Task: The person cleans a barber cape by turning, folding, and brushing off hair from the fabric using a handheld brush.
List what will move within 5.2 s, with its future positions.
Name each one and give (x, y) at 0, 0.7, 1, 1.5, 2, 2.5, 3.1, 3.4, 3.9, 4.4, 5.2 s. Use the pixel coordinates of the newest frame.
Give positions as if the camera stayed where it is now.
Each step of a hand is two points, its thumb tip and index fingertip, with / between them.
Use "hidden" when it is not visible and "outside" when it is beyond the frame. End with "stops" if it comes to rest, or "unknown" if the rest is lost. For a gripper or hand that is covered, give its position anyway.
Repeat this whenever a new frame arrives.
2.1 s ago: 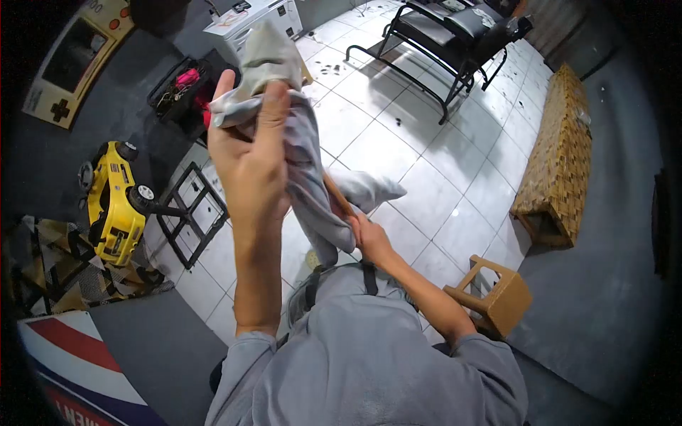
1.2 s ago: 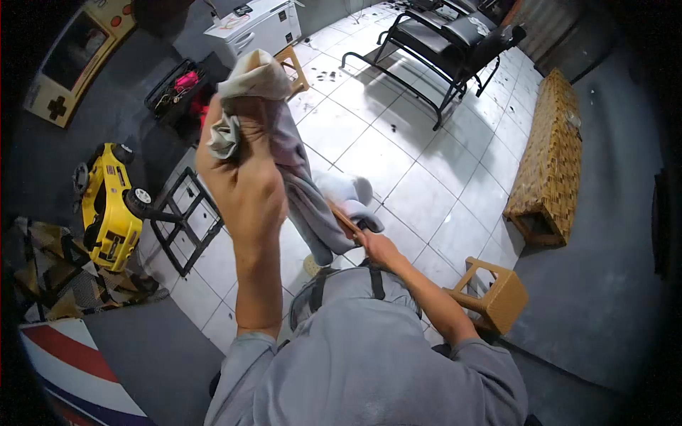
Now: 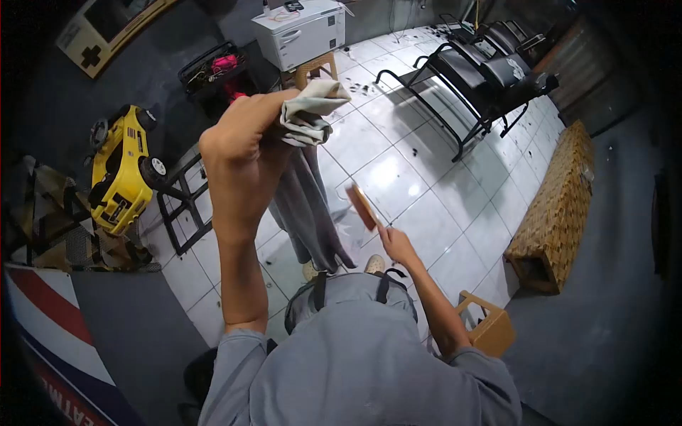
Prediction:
gray printed barber cape: (304, 197) (344, 181) (392, 182) (406, 188) (424, 195) (410, 198) (405, 199) (406, 211) (395, 202) (406, 204) (412, 190)
wooden hand brush: (365, 210) (375, 258) (398, 177) (383, 257) (452, 160) (394, 250) (417, 157) (463, 135) (378, 226) (417, 186) (421, 171)
left hand: (294, 126)/(299, 91) (284, 62)/(307, 77) (371, 116)/(354, 71) (400, 113)/(382, 71) (423, 120)/(412, 107) (414, 129)/(381, 92) (374, 143)/(384, 128) (393, 173)/(403, 164) (387, 146)/(385, 128) (389, 165)/(396, 140) (404, 139)/(393, 112)
right hand: (381, 228)/(386, 240) (387, 266)/(389, 264) (415, 208)/(407, 225) (390, 263)/(393, 264) (449, 211)/(428, 224) (394, 259)/(399, 265) (422, 211)/(424, 205) (450, 177)/(452, 176) (384, 235)/(380, 231) (426, 217)/(417, 232) (426, 208)/(415, 221)

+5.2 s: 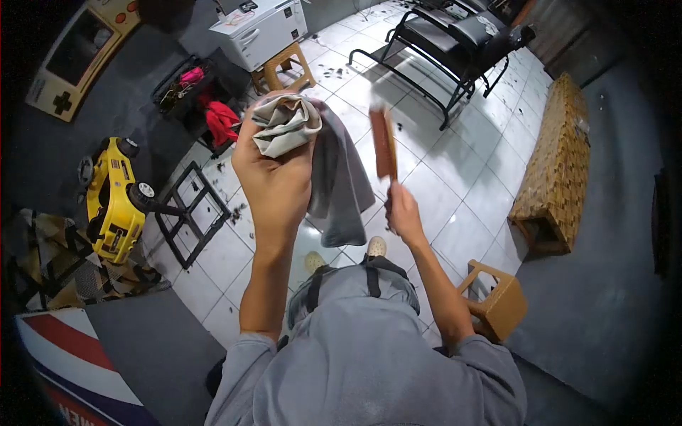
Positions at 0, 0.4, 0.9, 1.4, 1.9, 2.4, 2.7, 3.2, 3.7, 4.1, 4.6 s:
gray printed barber cape: (337, 176) (318, 172) (344, 174) (305, 188) (317, 182) (277, 157) (296, 164) (296, 166) (285, 180) (274, 169) (310, 232)
wooden hand brush: (385, 147) (350, 208) (396, 142) (376, 232) (321, 220) (374, 215) (381, 248) (382, 208) (379, 102) (383, 243) (322, 210)
left hand: (316, 121)/(295, 97) (291, 119)/(261, 99) (322, 127)/(306, 97) (269, 127)/(252, 111) (297, 142)/(286, 122) (136, 156)/(119, 148) (171, 114)/(158, 105) (185, 95)/(183, 86) (352, 130)/(347, 98) (190, 111)/(208, 101) (266, 232)/(250, 219)
right hand: (396, 186)/(388, 201) (360, 227)/(361, 227) (410, 187)/(400, 202) (384, 245)/(392, 249) (357, 226)/(350, 217) (381, 228)/(384, 229) (401, 253)/(401, 254) (418, 249)/(418, 252) (373, 179)/(348, 203) (385, 249)/(391, 251) (351, 214)/(357, 234)

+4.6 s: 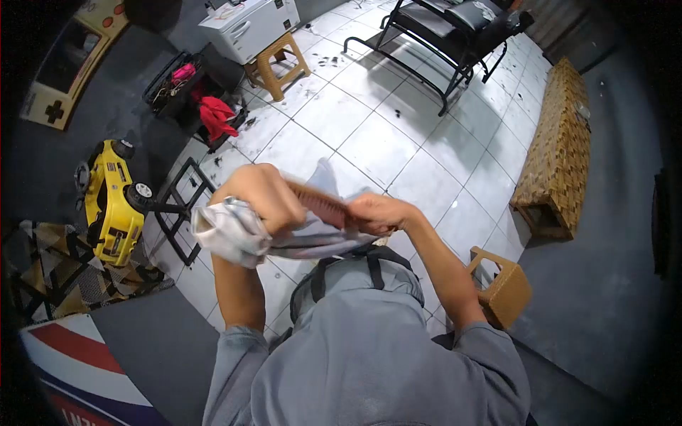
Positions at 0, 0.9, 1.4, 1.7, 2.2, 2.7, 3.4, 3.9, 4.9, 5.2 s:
gray printed barber cape: (304, 236) (312, 222) (278, 211) (273, 211) (293, 230) (297, 186) (324, 224) (334, 210) (324, 228) (308, 212)
wooden hand brush: (320, 204) (337, 144) (351, 120) (318, 140) (351, 153) (406, 96) (389, 191) (388, 194) (387, 200) (436, 141)
left hand: (256, 241)/(241, 224) (301, 214)/(317, 191) (217, 178)/(220, 173) (234, 162)/(243, 156) (254, 208)/(247, 183) (199, 160)/(202, 142) (240, 252)/(246, 239) (274, 290)/(278, 285) (263, 260)/(267, 251) (237, 215)/(215, 197)
right hand: (349, 208)/(356, 228) (337, 217)/(333, 194) (341, 187)/(348, 186) (304, 206)/(309, 188) (370, 222)/(374, 202) (426, 148)/(428, 134) (422, 222)/(414, 209) (413, 267)/(409, 264) (404, 240)/(400, 239) (400, 214)/(396, 194)

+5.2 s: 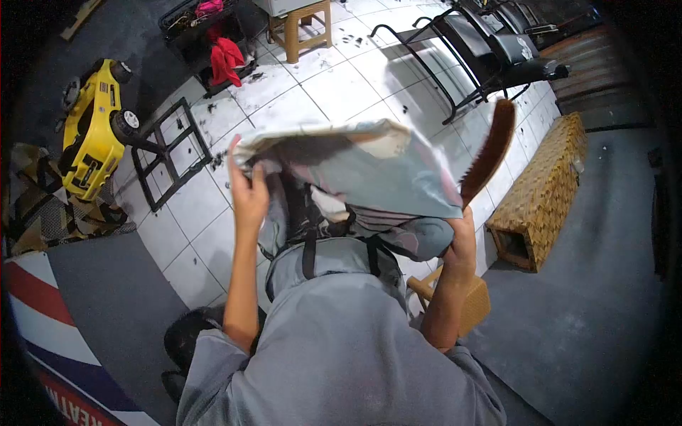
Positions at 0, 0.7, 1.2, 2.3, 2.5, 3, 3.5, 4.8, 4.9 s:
gray printed barber cape: (352, 181) (398, 187) (344, 174) (353, 199) (384, 162) (329, 202) (357, 203) (368, 192) (369, 199)
wooden hand brush: (490, 154) (531, 156) (462, 167) (412, 166) (544, 134) (382, 211) (485, 144) (461, 229) (447, 230)
left hand: (260, 164)/(240, 137) (335, 160)/(308, 134) (386, 213)/(381, 175) (276, 174)/(282, 159) (277, 108)/(268, 69) (264, 229)/(262, 219) (343, 194)/(338, 177) (353, 178)/(373, 183) (362, 185)/(380, 193)
right hand: (440, 208)/(437, 188) (485, 219)/(482, 196) (407, 221)/(421, 203) (430, 200)/(431, 195) (494, 160)/(507, 146) (412, 249)/(400, 236) (443, 226)/(435, 191) (424, 212)/(422, 193) (395, 213)/(391, 194)

